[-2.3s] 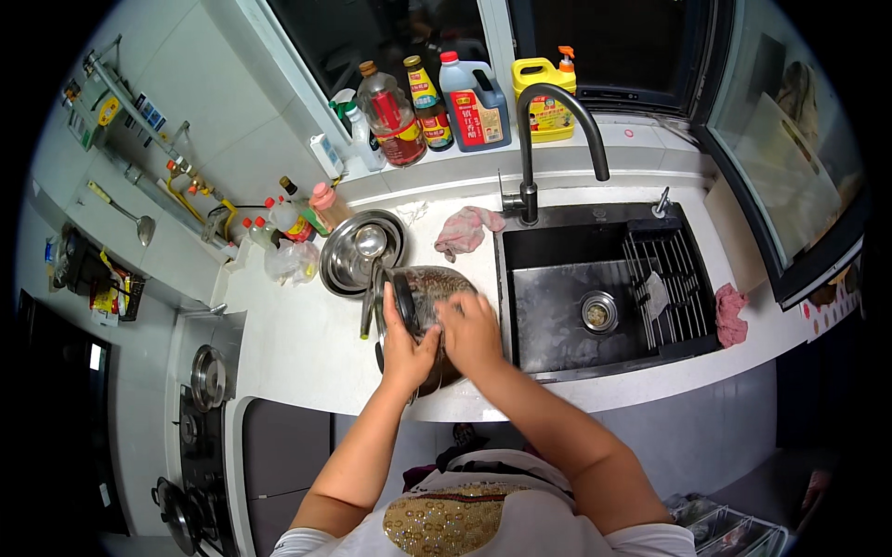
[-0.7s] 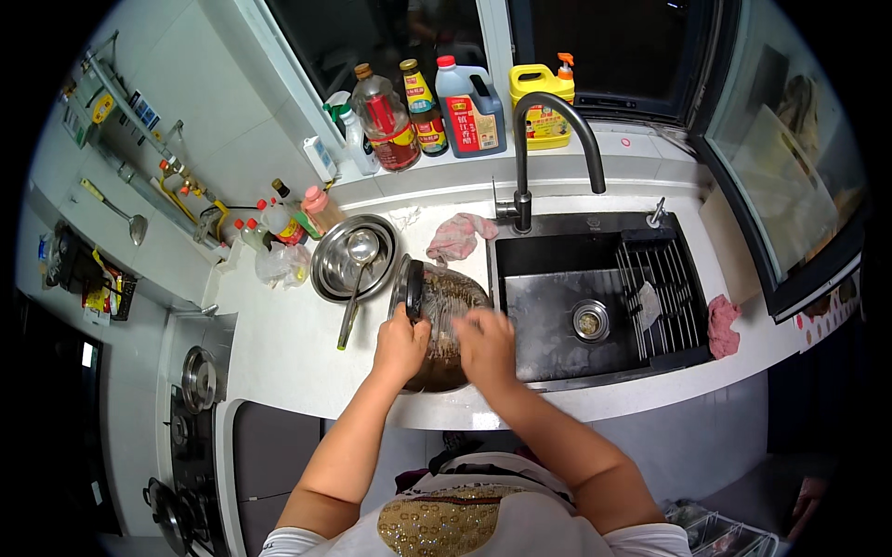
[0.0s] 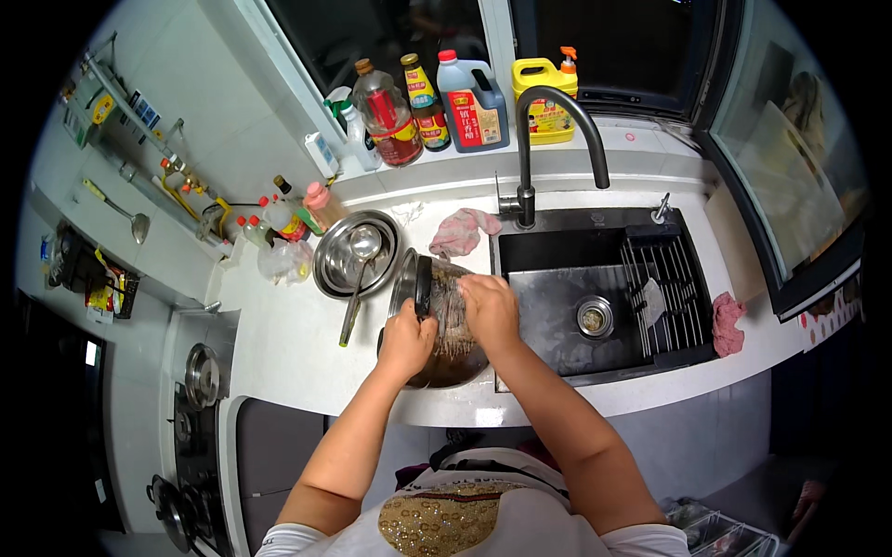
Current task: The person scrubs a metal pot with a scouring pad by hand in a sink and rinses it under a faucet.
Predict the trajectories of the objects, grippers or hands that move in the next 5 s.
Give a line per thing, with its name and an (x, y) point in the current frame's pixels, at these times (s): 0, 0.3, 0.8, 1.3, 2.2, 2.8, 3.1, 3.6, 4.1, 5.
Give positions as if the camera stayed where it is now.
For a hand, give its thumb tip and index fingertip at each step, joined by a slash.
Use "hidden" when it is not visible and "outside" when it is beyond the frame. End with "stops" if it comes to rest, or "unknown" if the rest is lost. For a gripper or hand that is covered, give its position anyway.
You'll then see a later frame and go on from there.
right hand: (468, 298)/(459, 291) (458, 320)/(448, 309) (456, 321)/(446, 309) (456, 350)/(442, 340) (473, 329)/(461, 317) (475, 321)/(465, 306) (468, 337)/(451, 326) (474, 334)/(457, 322) (475, 337)/(464, 325) (480, 331)/(466, 318)

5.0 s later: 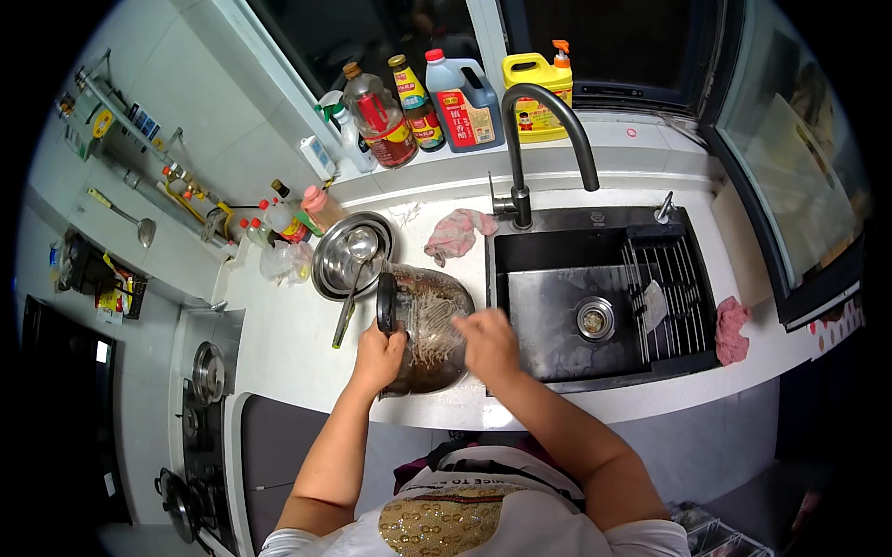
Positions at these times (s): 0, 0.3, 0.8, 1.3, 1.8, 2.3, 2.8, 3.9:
left hand: (400, 329)/(395, 332) (398, 331)/(394, 334) (408, 345)/(405, 341) (410, 336)/(407, 333) (425, 287)/(415, 293) (417, 284)/(409, 288) (404, 297)/(391, 278) (401, 293)/(389, 263)
right hand: (467, 337)/(453, 324) (471, 330)/(455, 318) (454, 332)/(441, 319) (445, 361)/(433, 347) (464, 331)/(450, 317) (455, 312)/(441, 299) (440, 337)/(428, 325) (441, 299)/(429, 291)

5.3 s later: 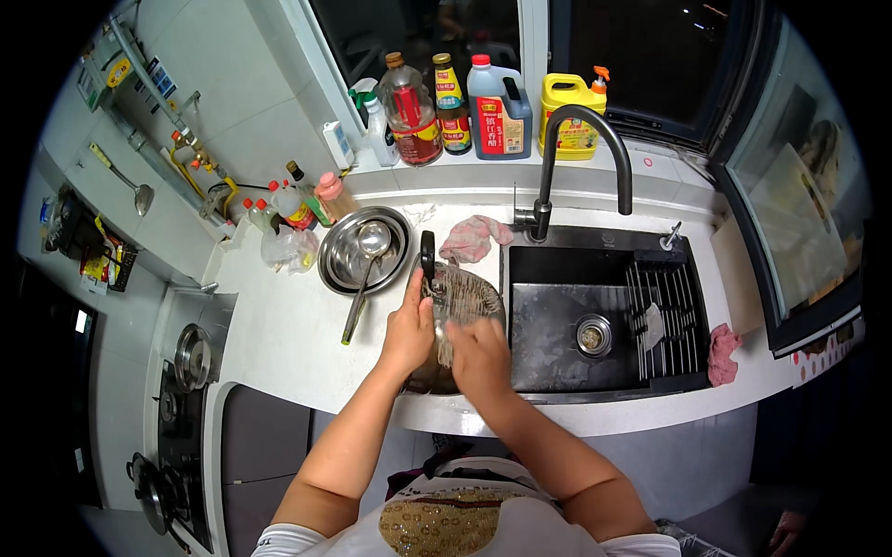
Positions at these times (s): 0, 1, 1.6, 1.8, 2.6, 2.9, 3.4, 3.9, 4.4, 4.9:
stainless steel pot with black handles: (449, 326) (447, 333) (444, 335) (446, 335) (445, 334) (443, 338) (449, 338) (446, 339) stops
small scouring pad: hidden hidden hidden hidden hidden (440, 304) (448, 282) stops
left hand: (428, 299)/(416, 266) (430, 301)/(422, 267) (431, 306)/(422, 272) (434, 308)/(424, 275) (429, 310)/(422, 284) (426, 318)/(417, 297) stops
right hand: (457, 328)/(451, 322) (448, 290)/(446, 288) (448, 288)/(445, 282) (449, 286)/(450, 289) (450, 284)/(449, 277) (440, 294)/(439, 288) (439, 288)/(455, 267) (432, 289)/(446, 269) (434, 292)/(448, 276) (437, 283)/(452, 270)

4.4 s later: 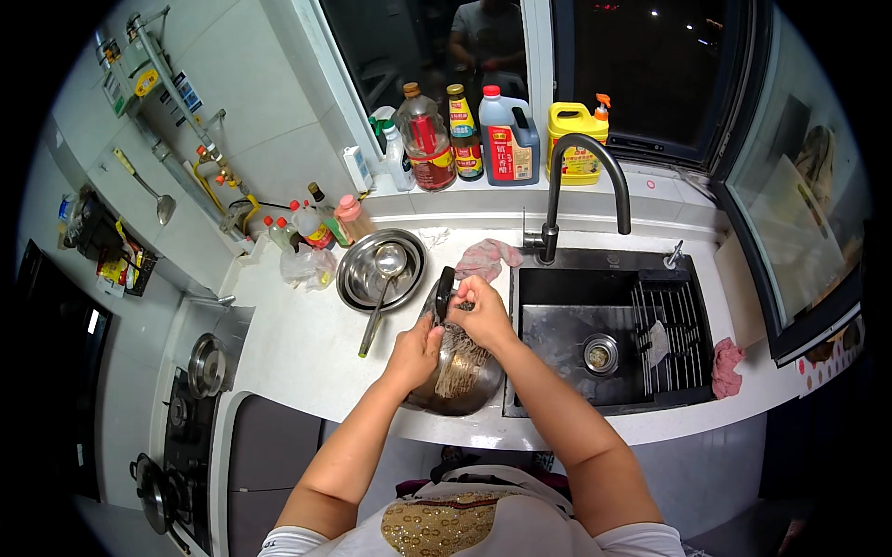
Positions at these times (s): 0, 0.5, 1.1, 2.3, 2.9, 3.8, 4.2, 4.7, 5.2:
small scouring pad: (461, 305) (460, 301) (460, 301) (455, 309) (461, 307) hidden hidden (478, 305) (474, 320)
left hand: (439, 329)/(433, 317) (442, 332)/(435, 315) (444, 336)/(434, 315) (447, 343)/(436, 318) (433, 327)/(434, 297) (429, 325)/(427, 296) stops
right hand: (445, 309)/(458, 295) (448, 301)/(462, 289) (444, 311)/(459, 295) (445, 318)/(463, 299) (464, 310)/(465, 303) (457, 342)/(452, 339) (466, 325)/(458, 322) (474, 308)/(475, 303) (466, 318)/(468, 314)

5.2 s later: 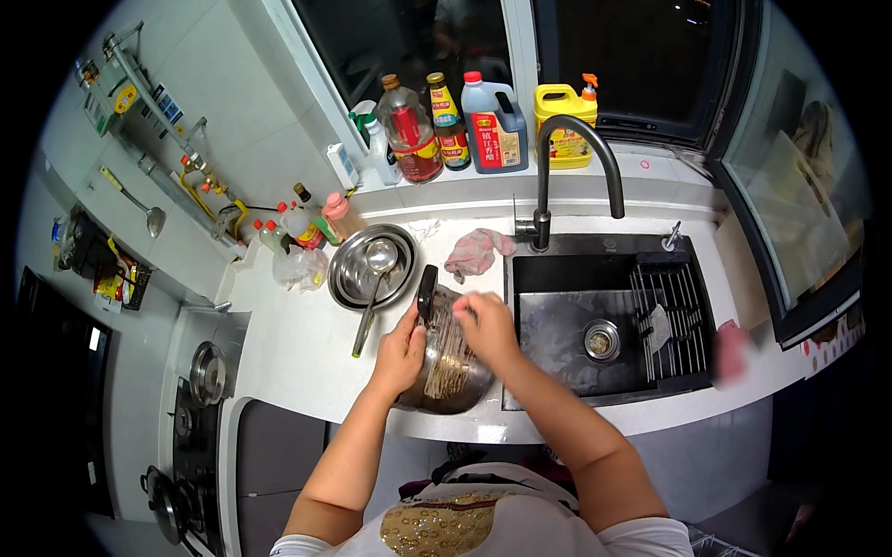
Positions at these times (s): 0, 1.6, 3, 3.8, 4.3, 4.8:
left hand: (424, 329)/(417, 296) (435, 305)/(437, 283) (438, 312)/(443, 287) (442, 316)/(448, 292) (433, 301)/(433, 278) (424, 290)/(420, 269)
right hand: (459, 313)/(461, 309) (450, 342)/(450, 340) (472, 331)/(463, 329) (476, 335)/(464, 333) (459, 361)/(447, 356) (457, 385)/(446, 383)

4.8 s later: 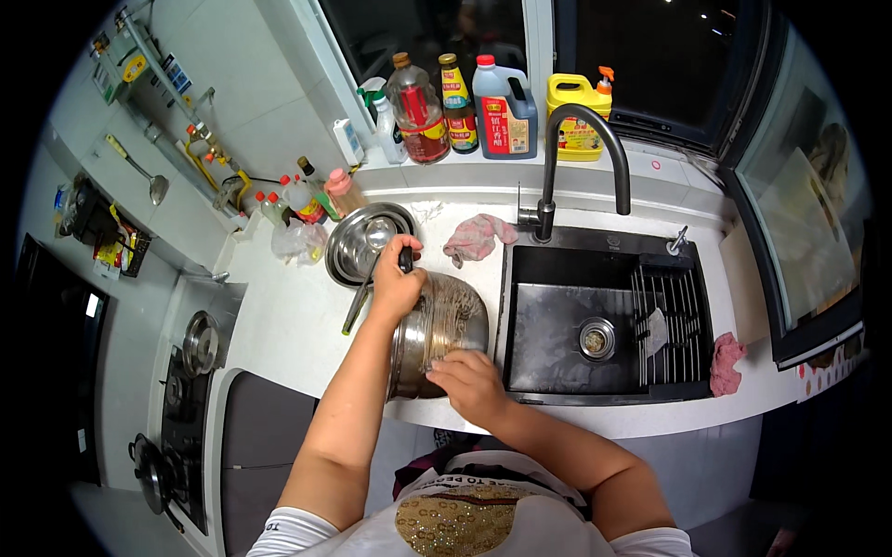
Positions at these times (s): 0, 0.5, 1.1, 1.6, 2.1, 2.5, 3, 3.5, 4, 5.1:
left hand: (419, 270)/(417, 248) (416, 266)/(411, 245) (421, 279)/(419, 255) (418, 288)/(415, 265) (420, 289)/(420, 266) (417, 292)/(415, 270) (415, 288)/(415, 266) (426, 293)/(422, 272) stops
right hand: (444, 369)/(433, 367) (469, 335)/(460, 334) (477, 327)/(468, 322) (473, 326)/(466, 325) (454, 341)/(442, 339) (445, 338)/(435, 338) (460, 336)/(452, 335) (456, 337)/(447, 331) (471, 354)/(460, 349) (455, 318)/(458, 319)

